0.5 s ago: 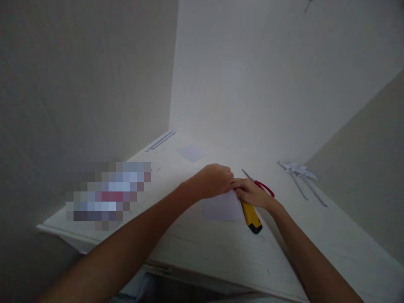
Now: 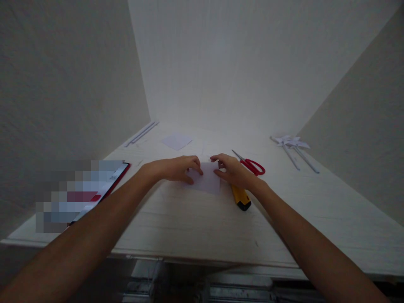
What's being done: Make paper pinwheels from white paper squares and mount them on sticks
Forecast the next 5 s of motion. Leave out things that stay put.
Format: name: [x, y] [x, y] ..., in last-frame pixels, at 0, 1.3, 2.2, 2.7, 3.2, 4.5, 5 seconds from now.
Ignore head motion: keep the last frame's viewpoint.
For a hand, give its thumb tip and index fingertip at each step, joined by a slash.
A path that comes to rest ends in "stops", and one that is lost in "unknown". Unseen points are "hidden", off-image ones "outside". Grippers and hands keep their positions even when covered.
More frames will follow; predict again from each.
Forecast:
white paper square: [206, 177] [210, 169] [206, 148] [205, 156] [204, 159] [211, 157] [211, 159]
left hand: [192, 181]/[203, 176] [203, 150]/[205, 168] [203, 147]/[204, 157] [202, 141]/[211, 156] [205, 152]/[203, 149] [207, 148]/[205, 148] [207, 151]/[206, 150]
right hand: [216, 171]/[209, 162] [221, 161]/[211, 155] [227, 154]/[224, 137] [218, 164]/[216, 165] [217, 163]/[216, 165] [219, 152]/[219, 154] [218, 152]/[218, 154]

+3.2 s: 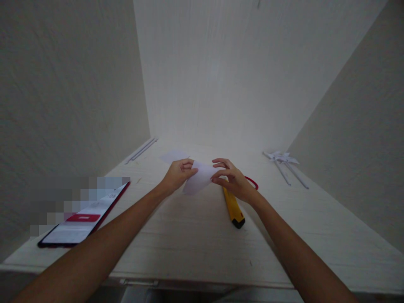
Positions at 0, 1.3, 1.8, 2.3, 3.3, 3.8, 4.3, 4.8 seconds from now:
white paper square: [200, 178] [206, 176] [206, 177] [207, 177] [207, 173] [206, 173] [208, 174] [204, 184]
left hand: [201, 171]/[199, 167] [203, 168]/[202, 166] [203, 169]/[203, 168] [203, 169]/[203, 169] [200, 165]/[201, 164] [200, 166]/[202, 165] [203, 167]/[204, 171] [212, 183]/[218, 184]
right hand: [212, 181]/[211, 183] [214, 171]/[214, 172] [213, 171]/[213, 172] [214, 171]/[213, 172] [218, 167]/[213, 167] [219, 165]/[219, 167] [226, 165]/[219, 154] [214, 179]/[212, 179]

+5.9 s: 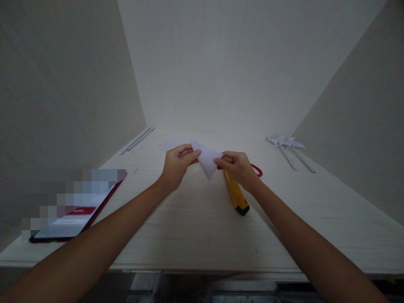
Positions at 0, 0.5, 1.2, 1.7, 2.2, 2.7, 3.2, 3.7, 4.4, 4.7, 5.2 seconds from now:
white paper square: [208, 159] [209, 160] [208, 160] [208, 161] [208, 165] [208, 164] [208, 157] [209, 156] [213, 155] [217, 152] [210, 161]
left hand: [201, 151]/[201, 148] [203, 152]/[201, 149] [200, 148]/[199, 150] [196, 145]/[197, 144] [205, 154]/[205, 156] [205, 154]/[206, 156] [209, 161]/[208, 167] [215, 170]/[216, 172] [219, 179]/[220, 165] [213, 176]/[209, 149] [206, 162]/[212, 161]
right hand: [212, 161]/[217, 165] [214, 158]/[216, 163] [214, 159]/[215, 164] [214, 160]/[214, 165] [213, 161]/[213, 166] [212, 160]/[215, 167] [216, 156]/[217, 164] [217, 155]/[218, 162] [221, 153]/[221, 161] [226, 150]/[227, 158] [218, 152]/[215, 163]

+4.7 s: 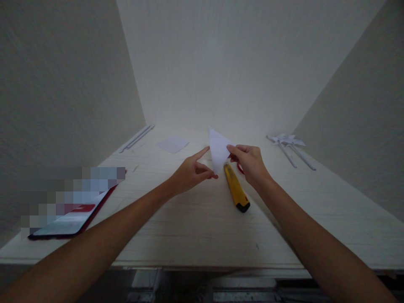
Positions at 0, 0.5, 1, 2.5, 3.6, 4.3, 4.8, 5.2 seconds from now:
white paper square: [218, 149] [211, 158] [208, 157] [216, 163] [217, 173] [211, 153] [215, 152] [218, 150]
left hand: [214, 173]/[209, 146] [207, 159]/[213, 158] [206, 152]/[205, 153] [207, 163]/[206, 160] [210, 170]/[205, 176] [218, 165]/[216, 172] [218, 176]/[216, 176] [213, 160]/[213, 169]
right hand: [227, 147]/[228, 155] [219, 149]/[216, 160] [216, 154]/[217, 153] [220, 155]/[218, 156] [217, 164]/[221, 168] [221, 149]/[229, 157] [225, 147]/[232, 155] [228, 145]/[235, 153]

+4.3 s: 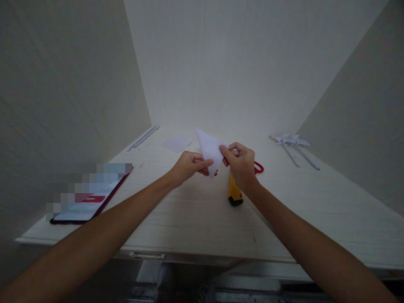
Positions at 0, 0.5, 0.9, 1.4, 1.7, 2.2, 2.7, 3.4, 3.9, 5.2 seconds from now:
white paper square: [210, 151] [215, 149] [217, 147] [209, 150] [206, 154] [200, 159] [195, 163] [203, 146] [196, 139] [196, 153]
red-handled scissors: [258, 167] [258, 167] [258, 167] [258, 167] [258, 167] [258, 167] [258, 167] [244, 163] [247, 163] [222, 148]
left hand: [216, 162]/[215, 168] [217, 172]/[215, 173] [212, 157]/[212, 165] [210, 157]/[203, 168] [210, 156]/[205, 163] [198, 147]/[198, 152] [186, 144]/[186, 147] [196, 147]/[199, 147] [194, 144]/[193, 139] [197, 145]/[202, 137]
right hand: [219, 146]/[228, 154] [223, 145]/[230, 152] [226, 143]/[234, 150] [218, 149]/[226, 156] [215, 151]/[224, 158] [210, 156]/[217, 164] [204, 162]/[213, 170] [237, 146]/[235, 154] [249, 167]/[250, 166] [212, 152]/[217, 154]

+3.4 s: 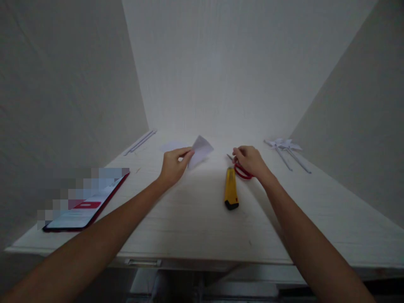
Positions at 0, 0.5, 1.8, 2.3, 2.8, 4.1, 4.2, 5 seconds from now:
white paper square: [200, 151] [193, 144] [193, 158] [200, 176] [200, 168] [201, 171] [203, 168] [190, 137]
red-handled scissors: [240, 167] [243, 167] [218, 154] [226, 151] [245, 143] [214, 162] [215, 160] [222, 153]
left hand: [193, 152]/[196, 152] [192, 149]/[191, 144] [194, 151]/[199, 142] [204, 168]/[214, 162] [201, 165]/[206, 160] [201, 169]/[198, 169] [202, 173]/[196, 173] [186, 144]/[181, 146]
right hand: [233, 151]/[231, 158] [244, 171]/[245, 170] [209, 157]/[214, 158] [212, 159]/[220, 155] [230, 146]/[238, 146] [217, 170]/[214, 165] [217, 167]/[214, 161] [209, 161]/[214, 156]

